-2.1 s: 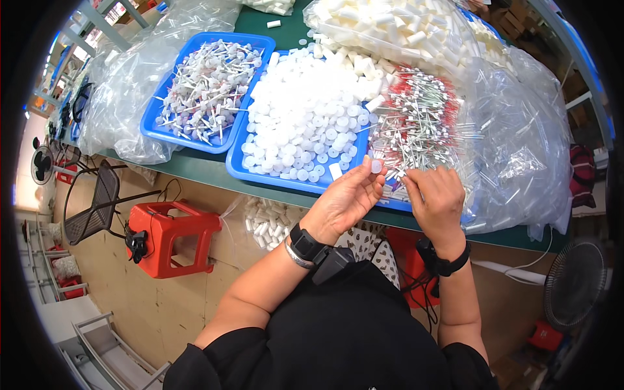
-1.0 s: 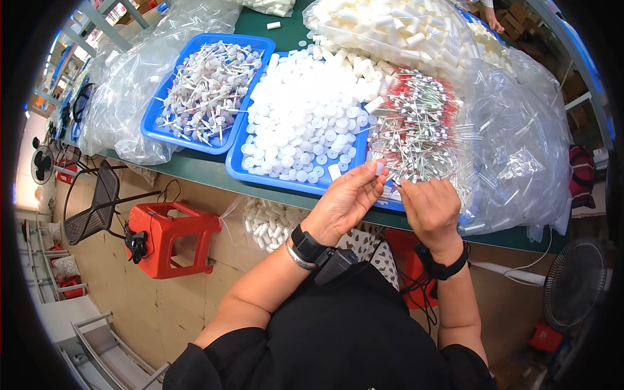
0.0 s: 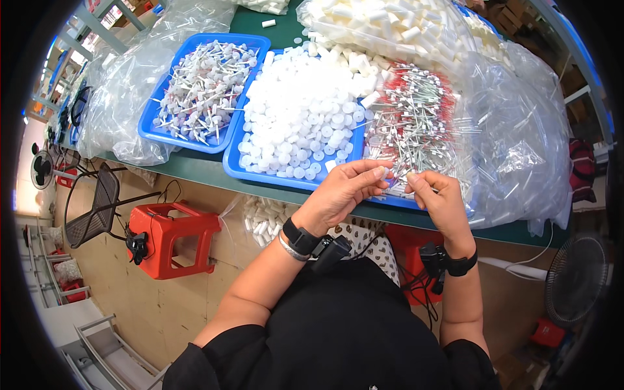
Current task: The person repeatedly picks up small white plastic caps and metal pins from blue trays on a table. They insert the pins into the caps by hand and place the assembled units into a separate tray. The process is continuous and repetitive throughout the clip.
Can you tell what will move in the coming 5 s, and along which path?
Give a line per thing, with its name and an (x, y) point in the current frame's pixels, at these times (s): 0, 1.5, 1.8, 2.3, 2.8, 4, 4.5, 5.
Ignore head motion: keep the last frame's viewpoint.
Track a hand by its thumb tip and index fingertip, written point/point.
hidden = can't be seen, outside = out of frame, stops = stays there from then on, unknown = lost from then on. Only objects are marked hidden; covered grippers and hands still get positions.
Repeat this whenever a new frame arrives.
white plastic cap: (387, 174) (361, 153) (356, 150) (363, 154) hidden (372, 162) hidden hidden
metal pin with white head: (402, 176) (371, 161) (369, 157) (377, 162) hidden (377, 169) hidden hidden
left hand: (380, 171)/(389, 165) (352, 150)/(361, 149) (346, 146)/(357, 144) (353, 150)/(363, 147) unknown
right hand: (410, 179)/(407, 193) (389, 182)/(391, 183) (394, 177)/(397, 173) (401, 180)/(405, 176) (406, 180)/(410, 175) (382, 177)/(383, 164) (433, 166)/(433, 160) (395, 170)/(396, 170)

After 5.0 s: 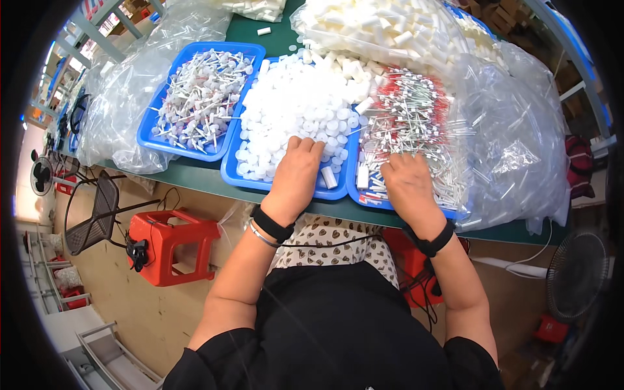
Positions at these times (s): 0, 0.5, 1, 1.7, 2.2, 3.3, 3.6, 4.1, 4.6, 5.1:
white plastic cap: hidden (350, 159) (379, 181) (375, 181) (375, 182) (380, 183) (378, 182) (340, 157) (345, 162) (349, 161)
metal pin with white head: hidden (435, 159) (420, 173) (408, 185) (408, 188) (386, 186) (384, 185) (351, 166) (358, 169) (364, 170)
left hand: (308, 167)/(323, 144) (344, 155)/(351, 152) (366, 176)/(377, 174) (366, 176)/(373, 174) (366, 175)/(373, 174) (372, 181)/(382, 177) (371, 184)/(382, 179) (331, 154)/(342, 153) (339, 159)/(349, 156) (342, 159)/(351, 157)
right hand: (391, 174)/(391, 174) (421, 161)/(418, 157) (408, 176)/(404, 170) (403, 188)/(401, 180) (402, 189)/(402, 181) (391, 189)/(393, 185) (389, 187)/(387, 185) (382, 187)/(384, 186) (384, 186)/(387, 184) (390, 187)/(392, 182)

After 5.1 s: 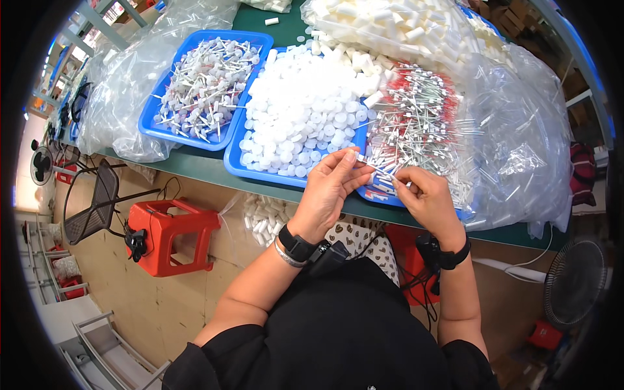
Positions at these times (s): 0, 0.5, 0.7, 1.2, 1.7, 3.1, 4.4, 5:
white plastic cap: (356, 155) (380, 170) (378, 167) hidden hidden hidden hidden hidden
metal pin with white head: (371, 165) (388, 175) (384, 173) hidden hidden hidden hidden hidden
white plastic cap: hidden hidden hidden hidden hidden (377, 172) (349, 153) (349, 153)
metal pin with white head: hidden hidden hidden hidden hidden (399, 183) (361, 161) (361, 161)
left hand: (350, 152)/(358, 150) (371, 171)/(379, 160) (368, 166)/(374, 156) (313, 135)/(313, 126) (310, 158)/(320, 150) (369, 168)/(379, 165) (343, 152)/(352, 150) (343, 151)/(351, 149)
right hand: (397, 183)/(399, 178) (395, 176)/(388, 184) (392, 176)/(381, 182) (426, 170)/(424, 165) (397, 178)/(397, 178) (401, 186)/(406, 186) (393, 176)/(392, 177) (389, 178)/(389, 175)

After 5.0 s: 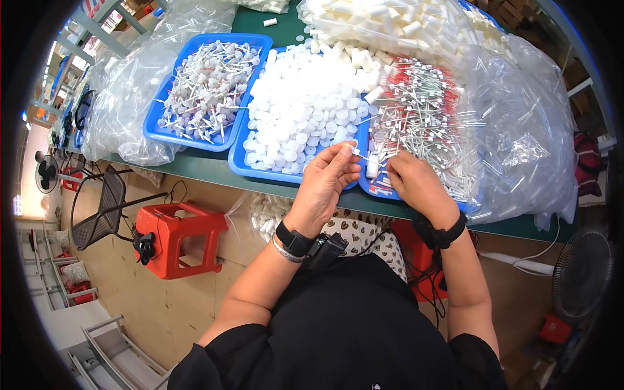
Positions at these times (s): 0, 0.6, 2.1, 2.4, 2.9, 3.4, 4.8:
metal pin with white head: hidden hidden hidden hidden (435, 166) (428, 171) (396, 180)
left hand: (345, 147)/(353, 145) (348, 148)/(355, 145) (324, 164)/(327, 156) (329, 158)/(329, 146) (370, 166)/(389, 165) (374, 169)/(390, 169) (383, 177)/(392, 178)
right hand: (393, 173)/(393, 170) (394, 174)/(397, 168) (408, 148)/(411, 146) (418, 149)/(419, 145) (438, 164)/(428, 156) (427, 171)/(422, 161) (400, 180)/(394, 187)

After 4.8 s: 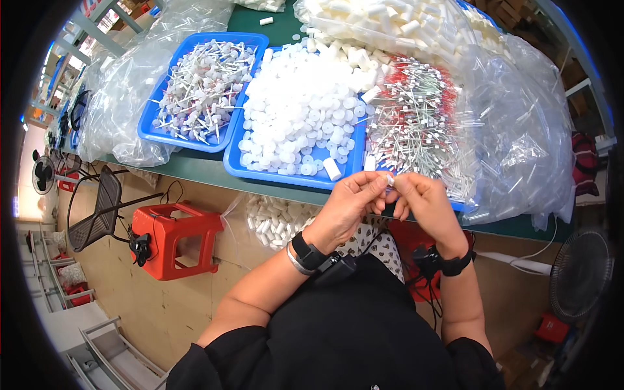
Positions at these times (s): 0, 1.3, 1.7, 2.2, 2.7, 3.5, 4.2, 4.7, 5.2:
white plastic cap: (387, 179) (361, 157) (360, 158) (373, 166) hidden hidden hidden hidden hidden
metal pin with white head: (393, 181) (376, 165) (376, 167) (381, 171) hidden hidden hidden hidden hidden
white plastic cap: hidden hidden hidden hidden hidden hidden hidden (383, 164) (372, 172)
metal pin with white head: hidden hidden hidden hidden hidden hidden hidden (393, 166) (401, 177)
left hand: (380, 178)/(389, 179) (350, 154)/(359, 155) (351, 156)/(358, 155) (367, 168)/(374, 160) (216, 82)/(234, 75) (314, 170)/(315, 165) (318, 145)/(320, 141) (378, 162)/(384, 158) (360, 160)/(377, 161)
right hand: (398, 181)/(391, 188) (401, 182)/(404, 178) (402, 180)/(405, 176) (390, 172)/(385, 184) (429, 159)/(423, 148) (395, 161)/(388, 156) (413, 144)/(410, 133) (397, 174)/(403, 171) (408, 182)/(413, 180)

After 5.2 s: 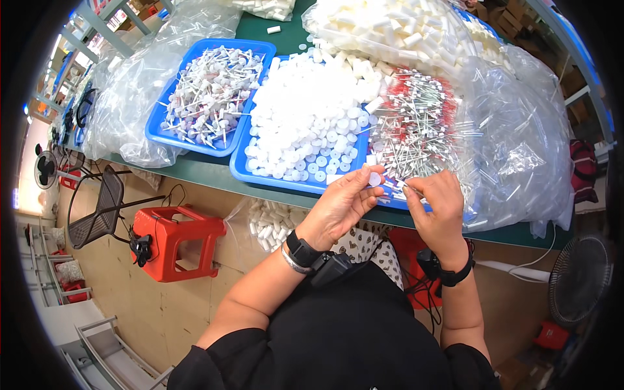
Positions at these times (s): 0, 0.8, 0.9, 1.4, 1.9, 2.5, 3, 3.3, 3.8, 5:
white plastic cap: (374, 179) (387, 184) (387, 185) (387, 181) (366, 168) (370, 168) (371, 169) (384, 180) hidden hidden
metal pin with white head: (402, 184) (394, 187) (394, 189) (396, 189) (380, 177) (385, 176) (386, 177) (392, 184) hidden hidden
left hand: (363, 167)/(379, 169) (378, 179)/(389, 177) (379, 180)/(392, 180) (379, 175)/(387, 171) (355, 163)/(369, 162) (366, 166)/(375, 160) (367, 167)/(375, 161) (382, 181)/(392, 168) (232, 84)/(247, 74) (333, 168)/(331, 162)
right hand: (409, 190)/(413, 187) (403, 195)/(405, 191) (401, 194)/(403, 193) (405, 186)/(400, 189) (407, 191)/(409, 189) (408, 187)/(411, 182) (407, 188)/(409, 182) (400, 185)/(392, 185) (418, 173)/(417, 162) (434, 158)/(433, 153)

